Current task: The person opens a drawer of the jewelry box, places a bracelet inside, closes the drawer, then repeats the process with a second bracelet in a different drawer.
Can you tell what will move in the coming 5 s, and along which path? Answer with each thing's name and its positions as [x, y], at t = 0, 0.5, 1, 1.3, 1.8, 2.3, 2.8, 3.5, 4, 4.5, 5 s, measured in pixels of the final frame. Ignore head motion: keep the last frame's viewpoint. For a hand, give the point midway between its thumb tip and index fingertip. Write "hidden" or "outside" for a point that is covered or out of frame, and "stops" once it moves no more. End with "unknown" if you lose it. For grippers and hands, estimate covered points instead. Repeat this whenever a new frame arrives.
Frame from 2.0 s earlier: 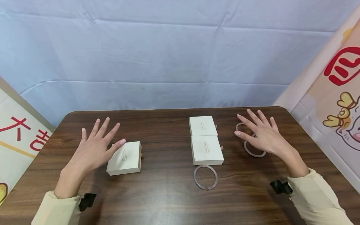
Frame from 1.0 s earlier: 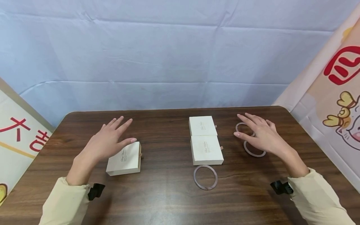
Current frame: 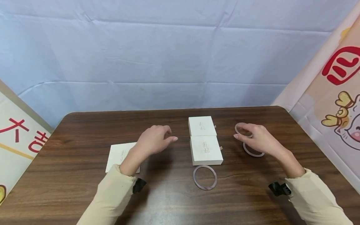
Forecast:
left hand: [178, 137] [191, 142] [196, 145] stops
right hand: [239, 132] [240, 133] [239, 135] [238, 135] [235, 138] [228, 143] [227, 145] [226, 147] [226, 148] [227, 148] [230, 148]

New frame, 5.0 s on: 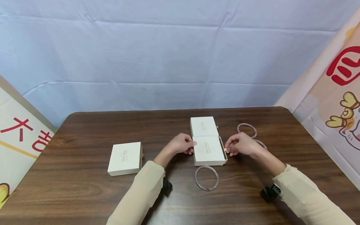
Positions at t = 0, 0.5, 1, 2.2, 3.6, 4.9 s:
sliding drawer of cream jewelry box: [223, 150] [224, 150] [226, 150] [233, 150] hidden [234, 150]
right hand: [232, 148] [233, 148] [237, 149] [250, 148] unknown

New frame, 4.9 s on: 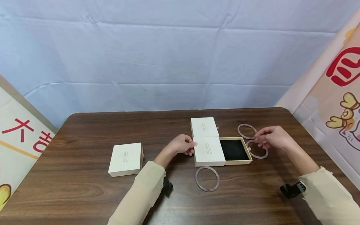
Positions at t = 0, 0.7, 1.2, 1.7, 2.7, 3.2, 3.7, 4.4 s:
pale lilac bangle bracelet: [257, 149] [257, 149] [257, 149] [257, 150] [260, 145] [260, 142] [250, 144] [239, 148]
right hand: [259, 139] [263, 136] [263, 142] [266, 145] [271, 142] [271, 138] [262, 139] [250, 142]

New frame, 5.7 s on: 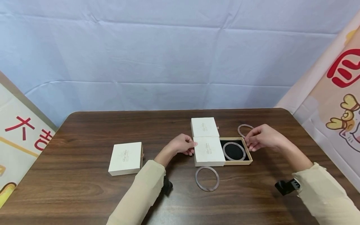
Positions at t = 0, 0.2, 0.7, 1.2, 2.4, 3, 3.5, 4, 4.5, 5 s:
sliding drawer of cream jewelry box: [235, 151] [235, 151] [235, 151] [235, 151] [234, 151] [232, 151] [231, 151] [230, 151] [228, 151] [227, 151]
right hand: [249, 142] [251, 141] [254, 145] [251, 148] [249, 149] [246, 148] [243, 148] [241, 148] [237, 148] [234, 148]

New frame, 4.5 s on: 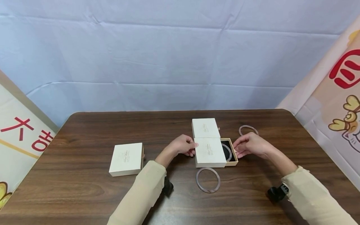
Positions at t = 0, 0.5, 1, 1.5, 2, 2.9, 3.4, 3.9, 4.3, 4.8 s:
left hand: [200, 147] [200, 147] [200, 147] [200, 147] [200, 147] [200, 147] [200, 147] [199, 144] [198, 139] [199, 137]
right hand: [238, 149] [235, 149] [230, 149] [227, 149] [230, 146] [241, 148] stops

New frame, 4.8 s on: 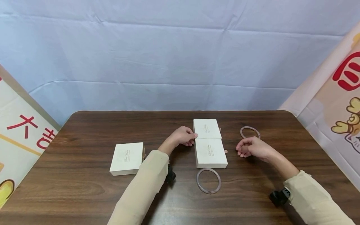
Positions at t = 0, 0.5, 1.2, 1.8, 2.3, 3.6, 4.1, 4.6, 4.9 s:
right hand: [242, 150] [242, 150] [241, 149] [240, 149] [237, 143] [225, 128] stops

